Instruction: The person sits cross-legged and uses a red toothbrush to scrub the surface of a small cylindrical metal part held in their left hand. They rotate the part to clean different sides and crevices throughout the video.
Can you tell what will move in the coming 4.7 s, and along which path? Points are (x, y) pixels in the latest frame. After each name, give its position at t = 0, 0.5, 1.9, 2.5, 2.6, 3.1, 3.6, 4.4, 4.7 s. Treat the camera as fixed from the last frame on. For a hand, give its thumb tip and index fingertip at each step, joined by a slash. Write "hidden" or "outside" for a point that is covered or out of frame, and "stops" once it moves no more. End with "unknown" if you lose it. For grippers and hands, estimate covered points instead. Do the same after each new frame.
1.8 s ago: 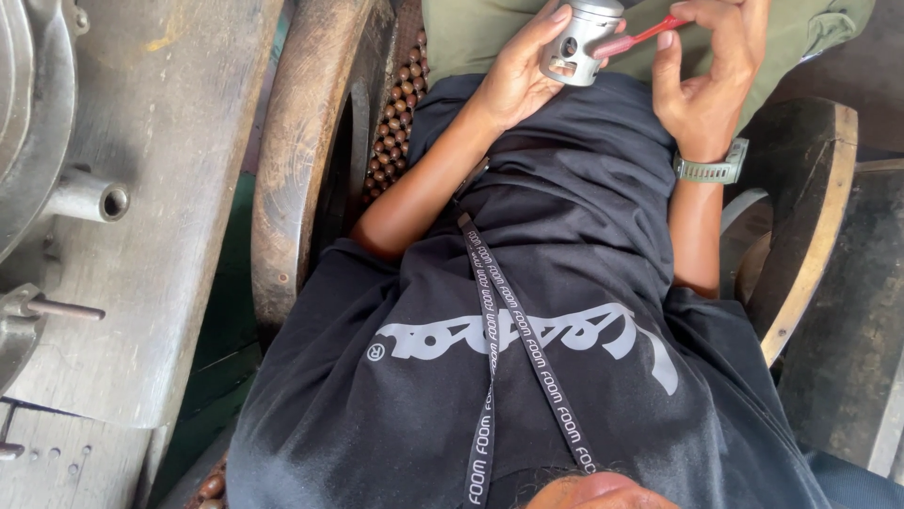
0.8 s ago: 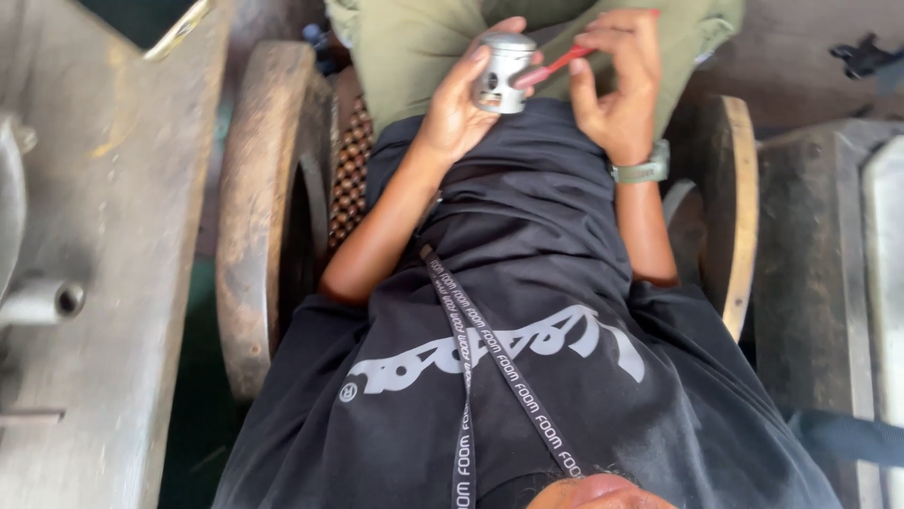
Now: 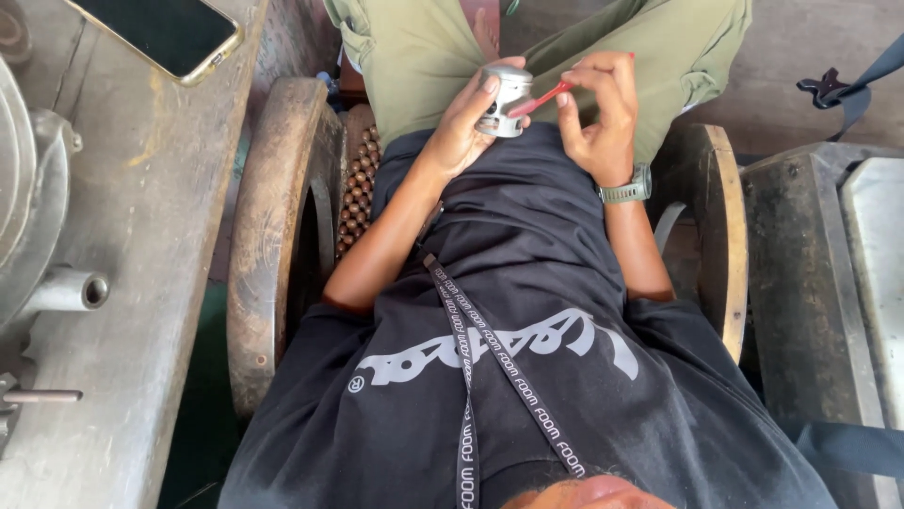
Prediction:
left hand: (496, 80)/(523, 63) (484, 81)/(523, 78) (479, 82)/(517, 75) stops

